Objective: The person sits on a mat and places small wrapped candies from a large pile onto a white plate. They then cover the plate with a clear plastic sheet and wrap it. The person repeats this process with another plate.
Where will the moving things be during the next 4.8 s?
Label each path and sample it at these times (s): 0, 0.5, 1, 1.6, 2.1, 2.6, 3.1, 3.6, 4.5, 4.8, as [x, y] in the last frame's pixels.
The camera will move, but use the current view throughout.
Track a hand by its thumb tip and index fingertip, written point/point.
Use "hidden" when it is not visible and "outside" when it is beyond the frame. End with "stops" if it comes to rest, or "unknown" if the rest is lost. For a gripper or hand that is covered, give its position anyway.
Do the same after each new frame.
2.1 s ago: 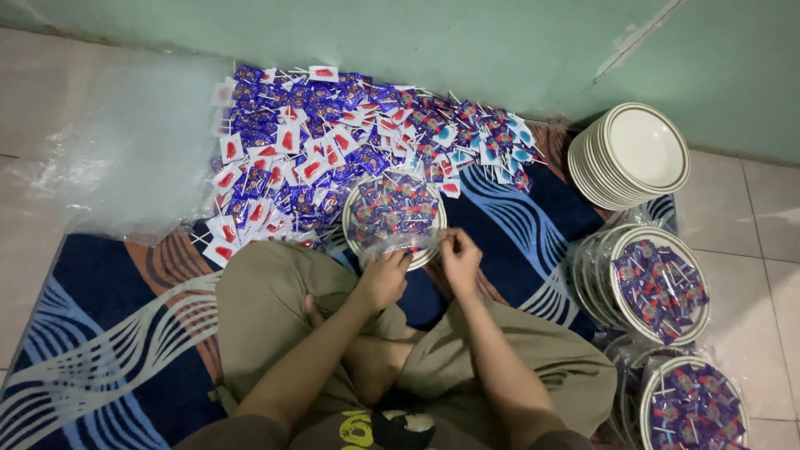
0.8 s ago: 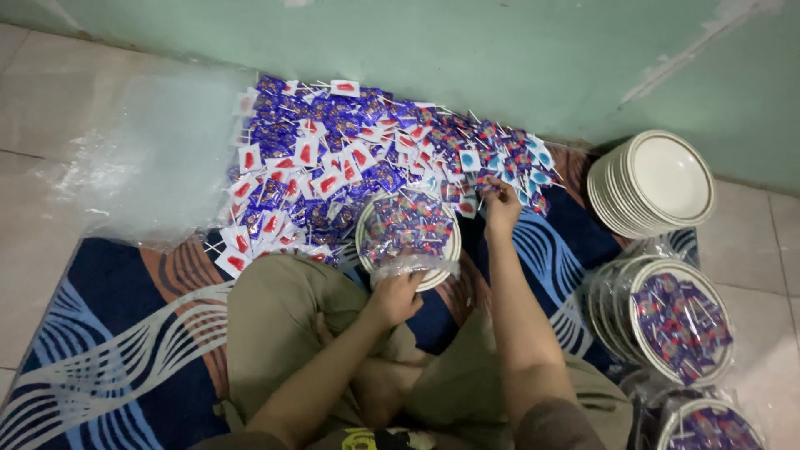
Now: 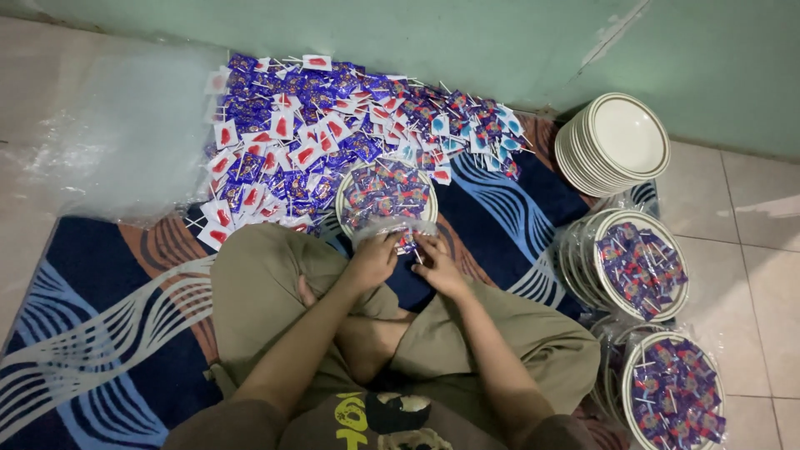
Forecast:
blue and white wrapped lollipop: hidden hidden hidden hidden [429, 147] [441, 227] hidden hidden hidden hidden
right hand: [410, 268]/[414, 234] [409, 251]/[411, 239] [429, 239]/[422, 231] [409, 168]/[399, 149] [430, 151]/[432, 139] [443, 231]/[445, 223] [409, 251]/[409, 244] [437, 212]/[437, 208] [435, 166]/[437, 165] [432, 170]/[428, 148]

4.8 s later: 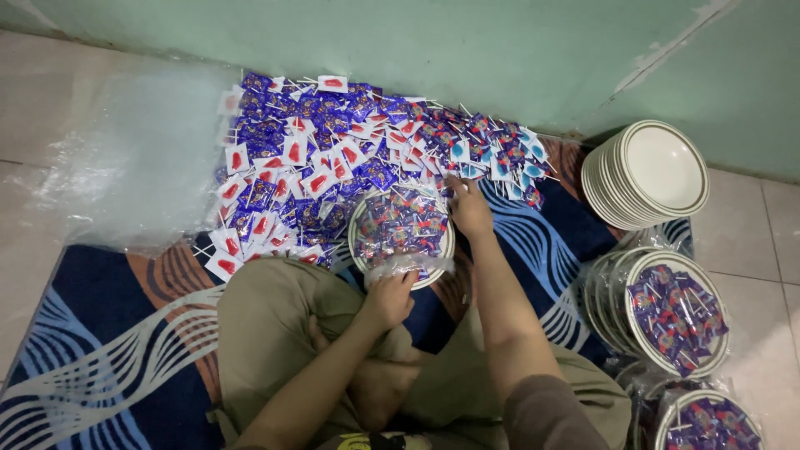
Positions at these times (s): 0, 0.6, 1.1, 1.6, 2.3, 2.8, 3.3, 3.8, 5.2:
clear plastic bag: [404, 243] [403, 244] [401, 251] [400, 253] [402, 246] [424, 260] [424, 261] [424, 263] [426, 271]
purple wrapped lollipop: [449, 190] [477, 209] [420, 299] hidden hidden hidden hidden hidden hidden
left hand: [409, 298]/[414, 273] [411, 301]/[421, 272] [398, 300]/[404, 295] [376, 297]/[358, 279] [387, 271]/[373, 281] [390, 293]/[386, 275] [378, 285]/[374, 279] [395, 310]/[390, 296] [388, 290]/[385, 278]
right hand: [451, 201]/[448, 178] [485, 227]/[487, 230] [430, 320]/[432, 323] [412, 277]/[413, 275] [427, 282]/[448, 268] [446, 297]/[453, 287] [481, 292]/[480, 289] [448, 299]/[455, 291] [472, 298]/[473, 290]

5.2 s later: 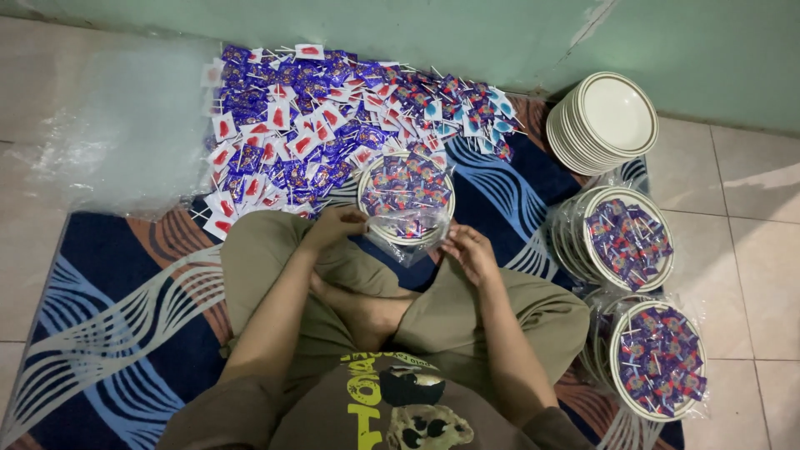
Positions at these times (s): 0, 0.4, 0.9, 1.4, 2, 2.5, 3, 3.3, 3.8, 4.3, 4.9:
white plate filled with candies: [406, 198] [406, 198] [404, 196] [412, 195] [367, 135] [341, 134] [359, 138] [359, 147] [375, 146] [373, 147] [395, 149]
clear plastic bag: [408, 212] [406, 210] [408, 212] [417, 217] [392, 163] [374, 153] [390, 165] [390, 174] [399, 185] [381, 189] [393, 169]
left hand: [374, 229]/[371, 220] [369, 229]/[369, 222] [370, 200]/[362, 202] [376, 196]/[372, 190] [332, 157]/[320, 152] [312, 163]/[297, 160] [325, 160]/[313, 157] [322, 164]/[312, 161] [331, 155]/[323, 151] [325, 152]/[319, 150] [339, 140]/[340, 140]
right hand: [450, 234]/[451, 229] [444, 243]/[446, 238] [460, 241]/[461, 239] [467, 241]/[469, 226] [492, 225]/[500, 239] [375, 227]/[394, 202] [391, 256]/[394, 257] [389, 280]/[390, 275] [468, 152]/[490, 140] [417, 216]/[416, 221] [438, 212]/[438, 213]

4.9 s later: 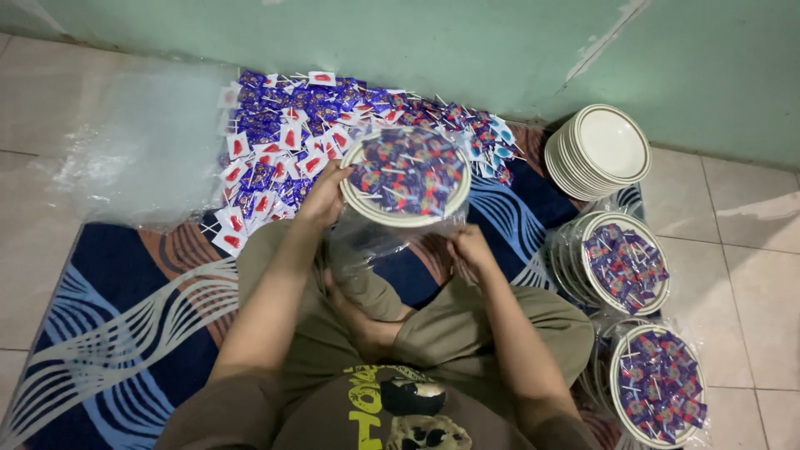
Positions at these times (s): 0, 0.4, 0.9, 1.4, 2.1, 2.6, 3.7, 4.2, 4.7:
white plate filled with candies: [405, 176] [415, 196] [446, 202] [474, 220] [629, 264] [639, 266] [642, 257] stops
clear plastic bag: [400, 194] [415, 199] [446, 203] [475, 223] [629, 267] [639, 270] [643, 259] stops
empty white plate: [612, 145] [612, 145] [612, 145] [612, 145] [612, 145] [612, 145] [616, 141] [625, 136] [579, 149]
left hand: [352, 166]/[352, 166] [361, 180]/[364, 175] [381, 197]/[374, 210] [429, 199]/[421, 190] [596, 227]/[600, 208] [602, 231]/[618, 214] [589, 169]/[578, 151] [607, 151]/[587, 138] [544, 158]/[518, 149]
right hand: [443, 237]/[442, 237] [484, 180]/[454, 185] [501, 208]/[501, 200] [526, 239]/[525, 233] [679, 313]/[670, 295] [676, 304]/[678, 304] [640, 179]/[644, 170] [648, 173]/[661, 169] [620, 170]/[633, 157]

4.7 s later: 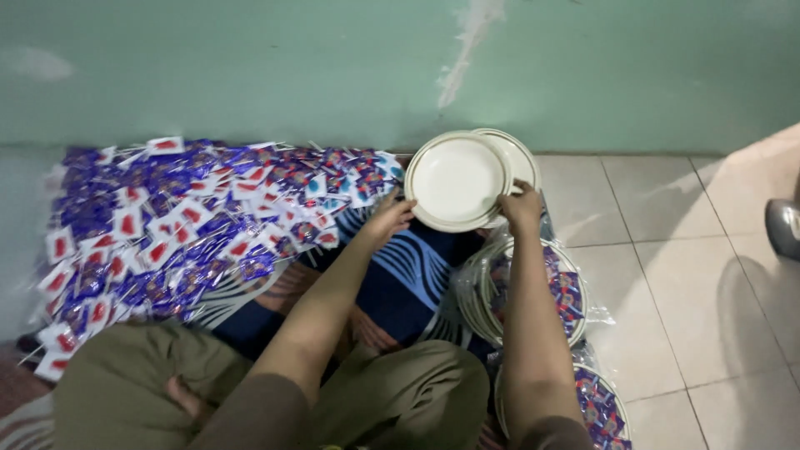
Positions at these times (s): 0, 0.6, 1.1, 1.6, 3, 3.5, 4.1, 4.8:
empty white plate: [458, 181] [287, 295] [265, 304] [269, 299] [262, 304] [262, 304] [295, 333] [261, 365]
clear plastic bag: hidden hidden hidden outside [283, 256] [252, 247] [225, 229] [230, 238]
left hand: [417, 201]/[396, 190] [251, 298]/[252, 290] [176, 273]/[167, 260] [48, 329]/[26, 296] [245, 297]/[239, 282] [209, 289]/[213, 278] [214, 278]/[211, 275] [215, 288]/[222, 296]
right hand: [501, 199]/[514, 182] [332, 325]/[336, 283] [301, 327]/[320, 292] [318, 306]/[326, 287] [321, 309]/[336, 279] [345, 274]/[350, 262] [355, 308]/[358, 301] [319, 329]/[313, 284]

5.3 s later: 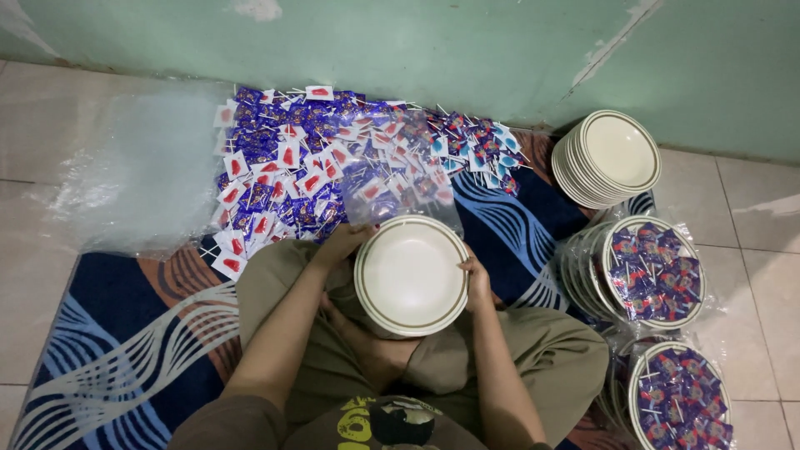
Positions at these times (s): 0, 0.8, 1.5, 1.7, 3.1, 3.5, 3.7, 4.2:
empty white plate: [412, 275] [428, 250] [476, 216] [483, 208] [408, 235] stops
clear plastic bag: [398, 181] [435, 171] [468, 240] [470, 231] [436, 227] [416, 229] [411, 230] [409, 242]
left hand: [380, 231]/[373, 240] [404, 241]/[397, 234] [414, 278]/[417, 271] [410, 278]/[407, 275] [376, 245]/[376, 231] [395, 271]/[396, 271] [393, 269]/[393, 273] [367, 233]/[373, 243]
right hand: [459, 260]/[456, 234] [454, 277]/[466, 274] [462, 245]/[484, 246] [471, 235]/[491, 236] [445, 263]/[448, 243] [462, 259]/[460, 238] [463, 247]/[466, 243] [446, 258]/[445, 257]

